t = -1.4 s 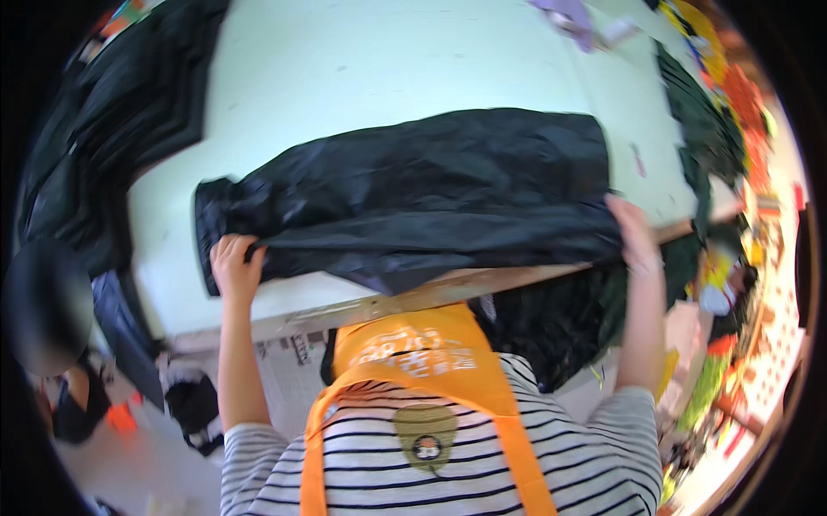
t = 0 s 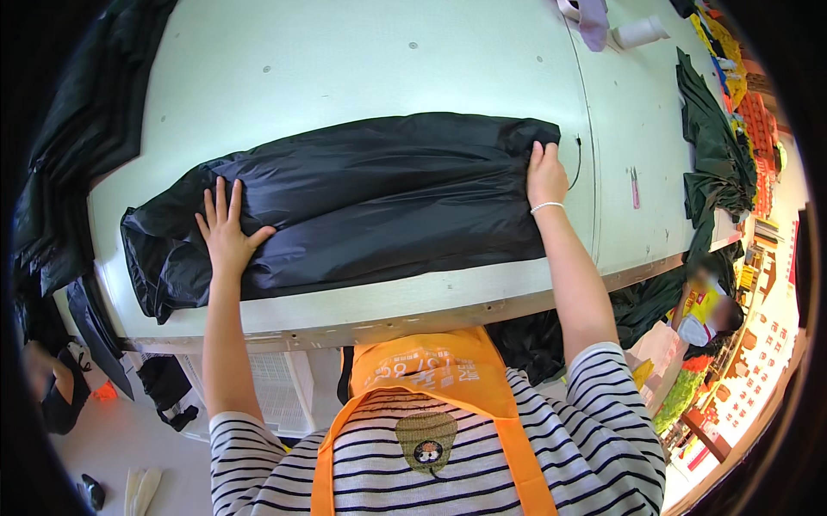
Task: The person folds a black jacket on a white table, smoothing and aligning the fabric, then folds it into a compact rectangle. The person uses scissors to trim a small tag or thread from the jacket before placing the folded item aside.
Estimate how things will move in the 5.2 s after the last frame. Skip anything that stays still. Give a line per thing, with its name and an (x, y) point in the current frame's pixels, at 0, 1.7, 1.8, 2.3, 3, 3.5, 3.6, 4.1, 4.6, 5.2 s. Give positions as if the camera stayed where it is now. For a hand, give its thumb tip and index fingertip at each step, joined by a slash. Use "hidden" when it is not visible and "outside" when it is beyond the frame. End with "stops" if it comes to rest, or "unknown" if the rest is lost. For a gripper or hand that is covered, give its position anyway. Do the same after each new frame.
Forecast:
black jacket: (355, 206) (274, 227) (275, 226) (263, 224) (254, 233) (229, 237) (216, 246) (212, 246) (212, 262) (166, 270)
folded black pants: hidden hidden hidden hidden hidden hidden hidden (78, 101) (78, 115) (266, 218)
left hand: (273, 229)/(237, 181) (309, 173)/(328, 183) (311, 173)/(331, 182) (309, 193)/(318, 190) (313, 210)/(273, 164) (317, 244)/(283, 173) (292, 250)/(259, 185) (296, 253)/(269, 188) (293, 266)/(268, 201) (267, 238)/(267, 208)
right hand: (536, 144)/(544, 157) (374, 183)/(380, 151) (377, 181)/(387, 144) (358, 159)/(352, 126) (337, 236)/(326, 193) (351, 215)/(337, 180) (333, 225)/(317, 188) (109, 77)/(113, 79) (104, 84)/(109, 77) (352, 236)/(355, 209)

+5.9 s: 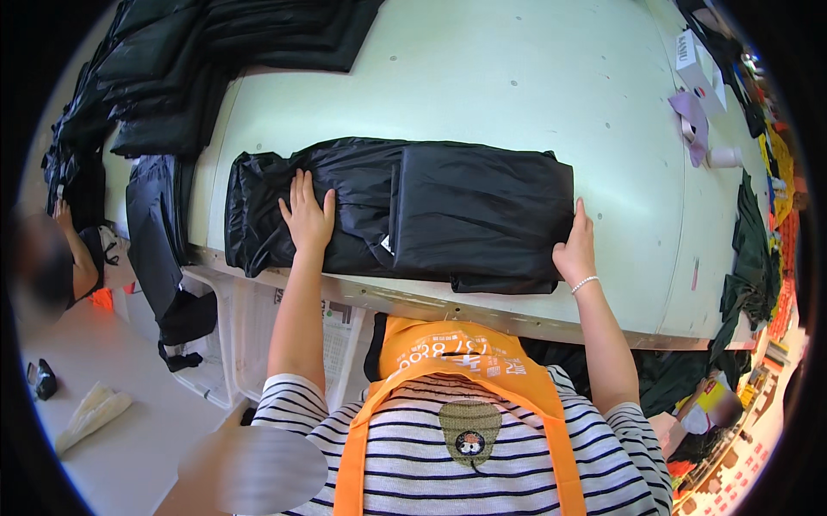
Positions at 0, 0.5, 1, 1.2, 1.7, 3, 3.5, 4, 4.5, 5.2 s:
black jacket: (355, 213) (353, 205) (449, 213) (463, 212) (477, 211) (507, 248) (511, 251) (502, 252) (497, 260) (420, 187)
folded black pants: (481, 217) (495, 218) (510, 220) hidden hidden hidden hidden hidden hidden hidden
left hand: (331, 193)/(307, 173) (242, 262)/(253, 263) (457, 294)/(443, 274) (517, 289)/(519, 281) (538, 296)/(517, 278) (457, 261)/(459, 262) (489, 277)/(441, 235) (479, 298)/(443, 281) (473, 311)/(430, 282) (450, 296)/(448, 285)

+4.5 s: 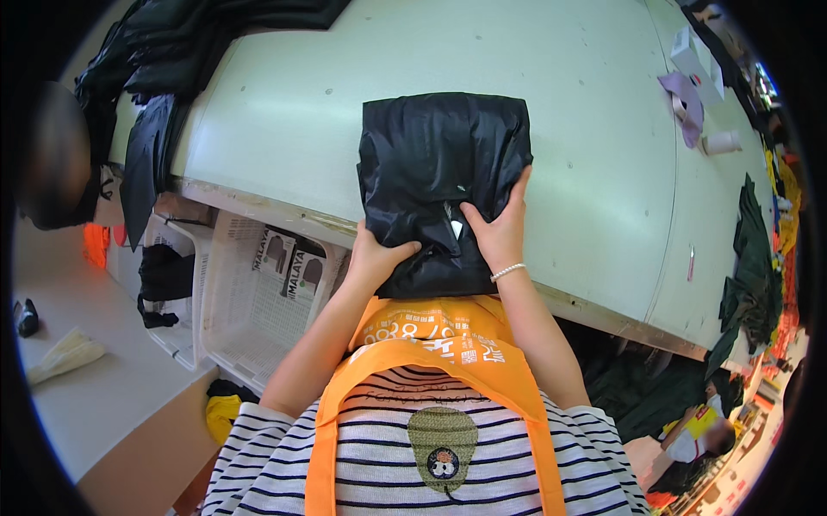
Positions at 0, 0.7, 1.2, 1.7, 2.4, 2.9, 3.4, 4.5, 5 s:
black jacket: (443, 187) (372, 116) (378, 115) (473, 120) (458, 202) (335, 201) (350, 181) (387, 240) (390, 217)
black zip bag with printed label: hidden (131, 170) (148, 170) (252, 108) (334, 104) (318, 101) (346, 91) (346, 82) (440, 110)
left hand: (416, 245)/(376, 215) (386, 217)/(388, 211) (169, 168)/(157, 174) (336, 165)/(333, 131) (361, 139)/(364, 139) (311, 132)/(321, 127) (297, 170)/(305, 174) (364, 221)/(376, 203) (356, 187)/(374, 134)
right hand: (467, 203)/(532, 166) (372, 166)/(375, 119) (379, 168)/(379, 117) (461, 155)/(482, 135) (419, 280)/(453, 241) (355, 254)/(358, 214) (361, 232)/(383, 193) (360, 186)/(375, 160) (444, 151)/(485, 126)

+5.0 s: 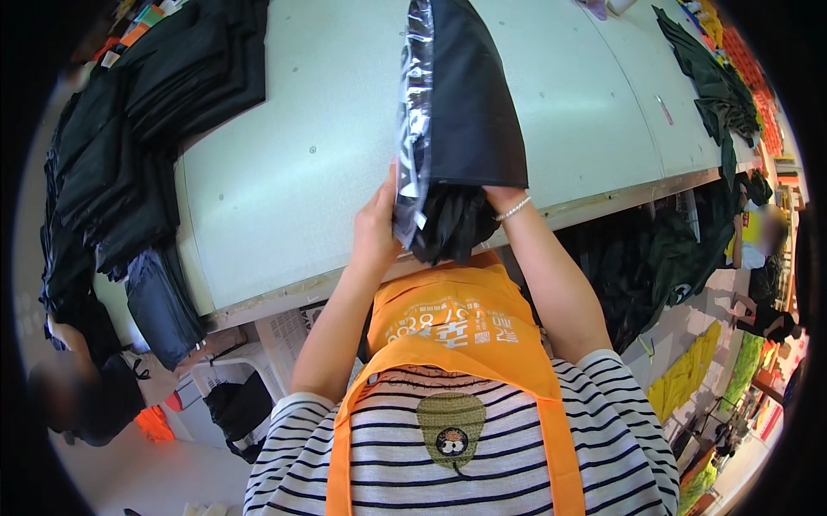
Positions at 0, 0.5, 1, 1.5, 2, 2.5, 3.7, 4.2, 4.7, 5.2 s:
black jacket: (452, 219) (407, 191) (416, 142) (446, 127) (473, 107) (479, 109) (502, 91) (543, 103) (535, 133) (535, 120)
black zip bag with printed label: (459, 110) (401, 100) (396, 80) (408, 78) (425, 66) (436, 78) (454, 85) (495, 98) (484, 107) (483, 104)
left hand: (401, 215)/(392, 161) (400, 199)/(402, 186) (413, 208)/(409, 213) (424, 179)/(469, 121) (445, 129)/(472, 85) (453, 152)/(501, 127) (502, 117)/(511, 82) (534, 148)/(549, 132) (531, 104)/(540, 81) (520, 80)/(510, 75)
right hand: (461, 142)/(477, 104) (384, 143)/(423, 147) (446, 173)/(433, 165) (446, 172)/(433, 167) (502, 141)/(508, 137) (510, 157)/(518, 153) (494, 169)/(494, 170) (549, 173)/(545, 171) (546, 107)/(549, 96) (554, 102)/(558, 100)

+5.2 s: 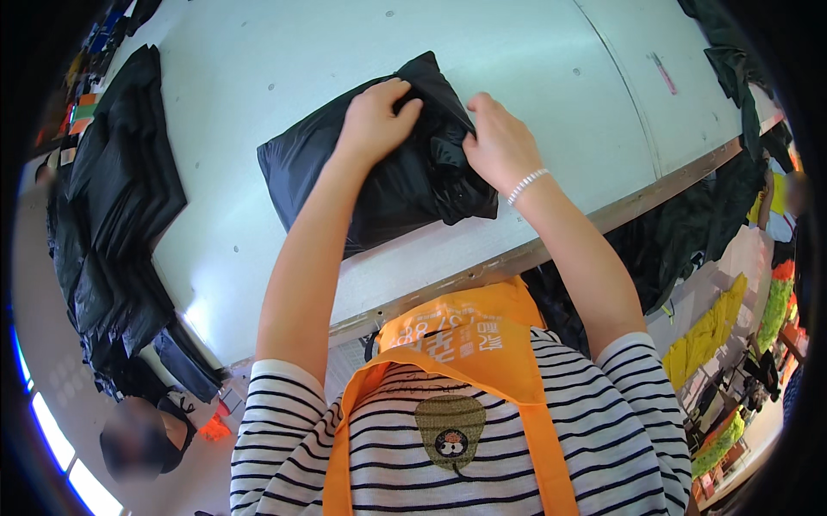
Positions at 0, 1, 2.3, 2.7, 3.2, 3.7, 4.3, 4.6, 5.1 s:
black jacket: (446, 161) (448, 202) (449, 141) (457, 151) hidden hidden (470, 168) (470, 167) hidden
black zip bag with printed label: (368, 165) (366, 188) (376, 173) (378, 177) (377, 185) (381, 189) (393, 191) (391, 186) (385, 187)
left hand: (417, 106)/(406, 99) (426, 143)/(419, 139) (442, 145)/(423, 106) (435, 130)/(418, 100) (373, 129)/(362, 87) (384, 131)/(361, 100) (382, 87)/(377, 99) (391, 86)/(382, 98) (403, 93)/(373, 100)
right hand: (472, 126)/(477, 121) (479, 196)/(483, 193) (477, 136)/(485, 115) (458, 112)/(461, 109) (432, 133)/(434, 134) (409, 135)/(416, 133) (391, 87)/(395, 86) (399, 95)/(403, 93) (441, 152)/(433, 122)

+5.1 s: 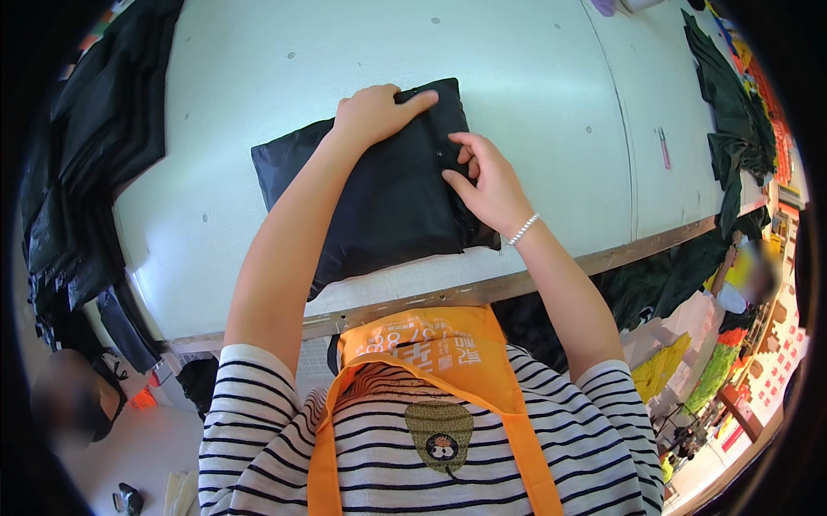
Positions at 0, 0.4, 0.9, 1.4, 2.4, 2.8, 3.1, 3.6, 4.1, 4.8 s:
black zip bag with printed label: (377, 191) (375, 181) (384, 177) (380, 176) (390, 256) (374, 334) (344, 323) (344, 323) hidden hidden
left hand: (429, 104)/(393, 100) (432, 114)/(391, 104) (430, 109)/(394, 106) (428, 107)/(390, 107) (339, 312)/(299, 309) (364, 390)/(352, 396) (361, 371)/(351, 376) (335, 314)/(312, 303) (451, 234)/(439, 203) (447, 233)/(441, 207)
right hand: (452, 174)/(454, 142) (445, 161)/(451, 129) (445, 141)/(443, 143) (464, 266)/(464, 259) (448, 248)/(456, 202) (389, 306)/(361, 262) (418, 310)/(411, 288) (490, 322)/(489, 319) (522, 306)/(542, 299) (564, 289)/(571, 296)

